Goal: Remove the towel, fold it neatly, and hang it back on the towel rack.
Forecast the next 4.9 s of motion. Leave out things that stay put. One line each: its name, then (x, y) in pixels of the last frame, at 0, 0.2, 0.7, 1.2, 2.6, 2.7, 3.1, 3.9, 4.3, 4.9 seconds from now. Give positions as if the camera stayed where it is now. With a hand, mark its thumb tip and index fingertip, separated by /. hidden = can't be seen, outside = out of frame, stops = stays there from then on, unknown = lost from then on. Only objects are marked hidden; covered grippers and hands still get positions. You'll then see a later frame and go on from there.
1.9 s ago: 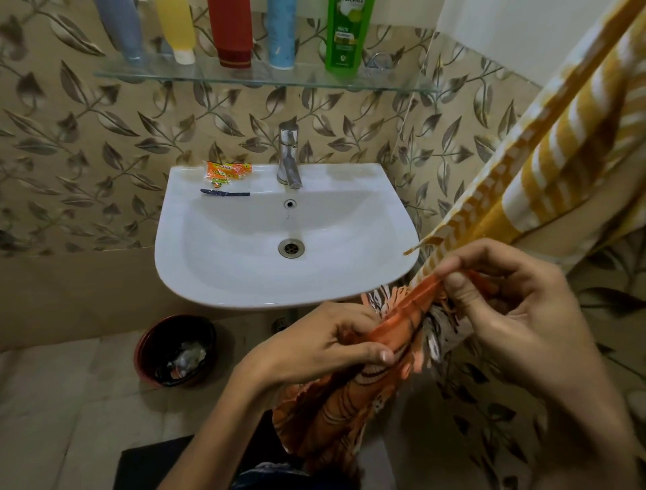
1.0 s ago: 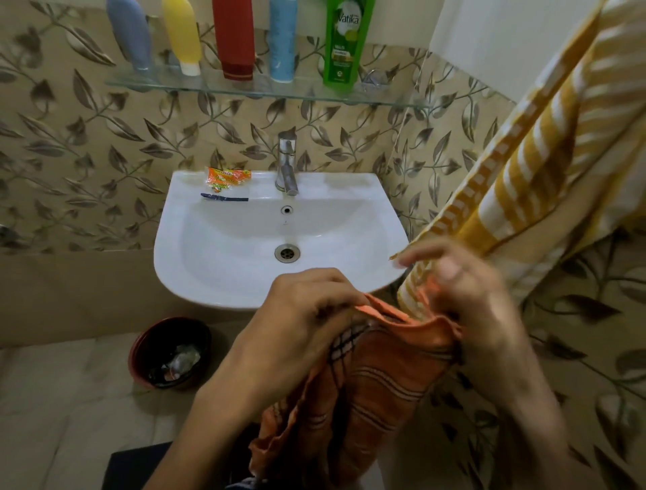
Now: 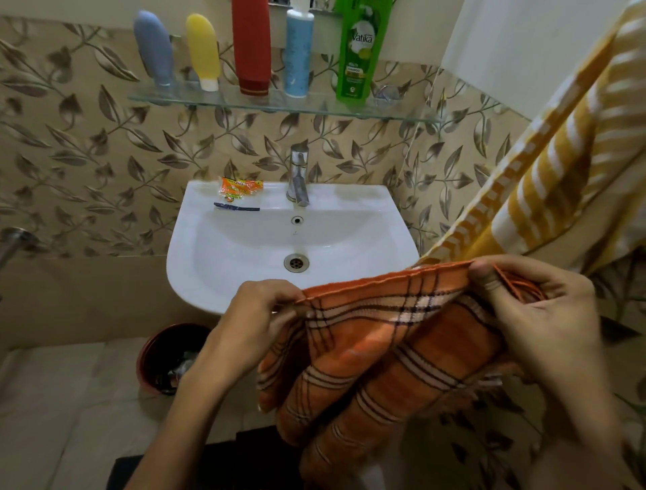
orange plaid towel: (389, 359) (377, 365) (301, 367) (322, 379) (280, 397) (282, 390) (317, 349) (322, 368) (316, 345) (304, 359)
left hand: (307, 311)/(315, 314) (310, 302)/(316, 307) (327, 294)/(325, 304) (301, 317)/(306, 325) (303, 341)/(302, 333) (301, 340)/(300, 337) (299, 345)/(289, 346) (323, 301)/(334, 277) (298, 278)/(299, 298) (296, 280)/(298, 290)
right hand: (464, 261)/(468, 265) (466, 302)/(456, 275) (328, 302)/(323, 303) (359, 273)/(347, 291) (292, 310)/(308, 324) (298, 298)/(312, 314) (342, 265)/(345, 284) (339, 257)/(340, 276) (330, 255)/(331, 273) (286, 303)/(283, 285)

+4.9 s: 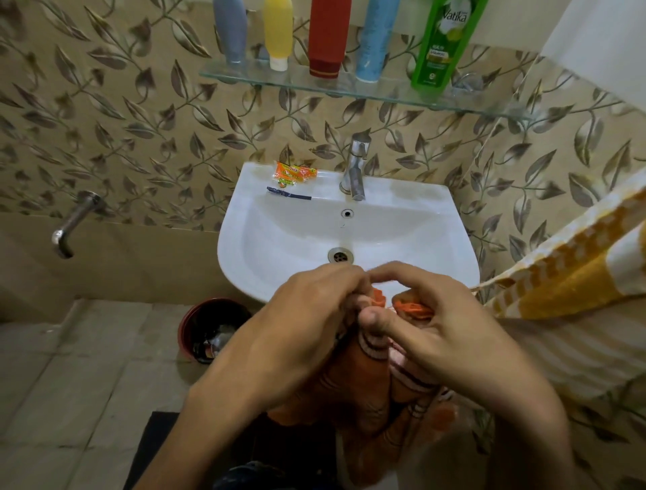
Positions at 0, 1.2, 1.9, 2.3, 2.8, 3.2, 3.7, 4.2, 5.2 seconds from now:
orange plaid towel: (368, 384) (399, 372) (367, 387) (380, 368) (394, 378) (399, 390) (382, 378) (369, 393) (374, 366)
left hand: (366, 292)/(367, 303) (395, 331)/(403, 297) (339, 296)/(352, 288) (313, 302)/(344, 290) (324, 312)/(368, 318) (390, 394)/(420, 344) (343, 314)/(325, 336) (352, 298)/(348, 310) (340, 317)/(317, 332)
right hand: (354, 317)/(350, 295) (399, 289)/(407, 305) (405, 286)/(412, 306) (422, 271)/(432, 293) (420, 275)/(430, 300) (401, 274)/(414, 302) (394, 270)/(403, 293) (363, 327)/(342, 281) (409, 288)/(406, 304)

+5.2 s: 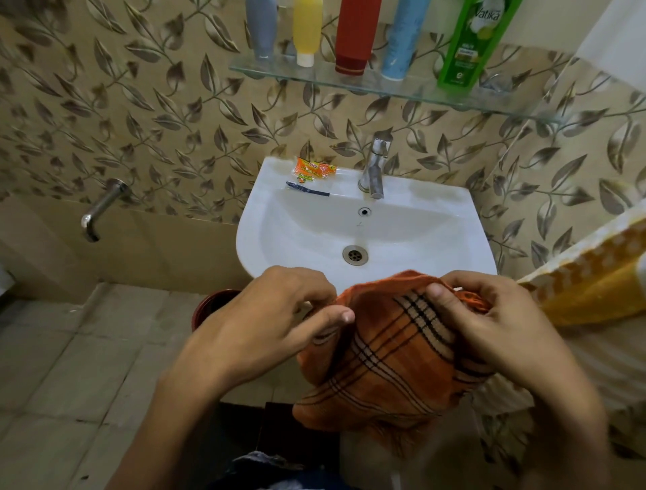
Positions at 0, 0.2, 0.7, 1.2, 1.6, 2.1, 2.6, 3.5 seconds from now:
orange plaid towel: (389, 359) (388, 354) (367, 397) (351, 397) (337, 395) (326, 389) (332, 392) (413, 396)
left hand: (358, 307)/(333, 322) (359, 310)/(354, 315) (358, 309)/(364, 303) (314, 366)/(331, 366) (335, 369)/(351, 334) (369, 327)/(364, 316) (372, 314)/(372, 313) (353, 425)/(338, 414)
right hand: (427, 284)/(423, 300) (412, 297)/(404, 306) (346, 329)/(344, 302) (349, 326)/(345, 332) (382, 322)/(370, 298) (371, 307)/(360, 303) (370, 327)/(367, 319) (595, 319)/(580, 298)

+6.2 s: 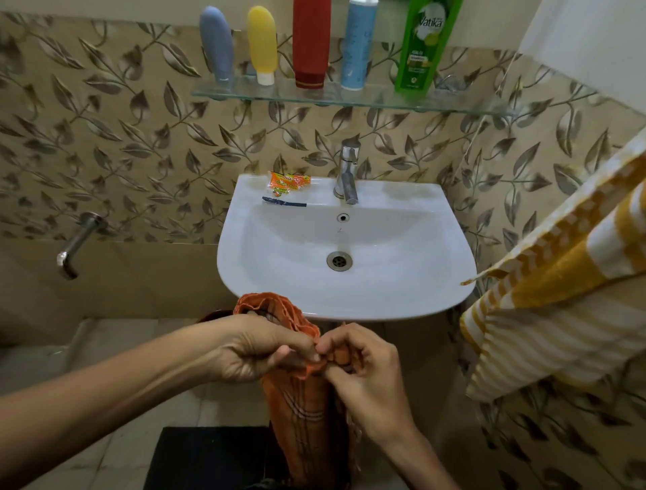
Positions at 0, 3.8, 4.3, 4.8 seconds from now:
orange plaid towel: (303, 399) outside outside outside
left hand: (315, 366)/(316, 366) outside outside outside

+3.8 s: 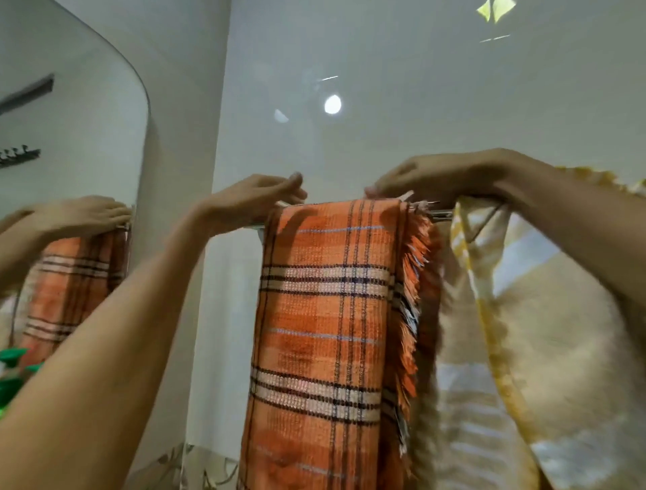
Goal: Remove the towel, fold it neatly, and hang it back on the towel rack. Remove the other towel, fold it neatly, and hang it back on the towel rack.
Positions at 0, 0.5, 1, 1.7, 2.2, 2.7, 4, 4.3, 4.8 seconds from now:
orange plaid towel: (333, 343) (347, 347) (349, 354) (332, 360) (337, 371) (325, 373) (327, 344) stops
yellow and white striped towel: (545, 338) (545, 338) (545, 338) (545, 338) (545, 338) (545, 338) outside outside outside
left hand: (311, 181)/(308, 206) (315, 190)/(301, 199) (310, 194)/(304, 197) (309, 192)/(301, 207) (311, 189)/(299, 199) (311, 183)/(297, 218) (592, 215)/(549, 208) outside outside
right hand: (372, 207)/(368, 214) (383, 197)/(387, 209) (401, 206)/(394, 210) (388, 190)/(388, 205) (396, 214)/(384, 206) (416, 196)/(416, 193) (614, 177)/(607, 188) outside/(645, 235) outside

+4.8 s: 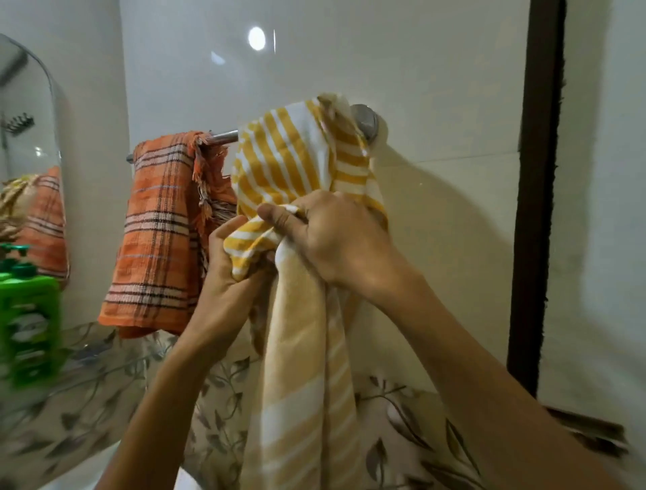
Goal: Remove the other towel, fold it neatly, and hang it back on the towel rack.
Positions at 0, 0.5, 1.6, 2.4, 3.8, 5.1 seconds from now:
yellow and white striped towel: (303, 293) (284, 324) outside outside outside outside
left hand: (278, 258)/(252, 215) (247, 340)/(218, 288) outside outside outside outside
right hand: (254, 200)/(300, 242) (249, 269)/(305, 331) outside outside outside outside

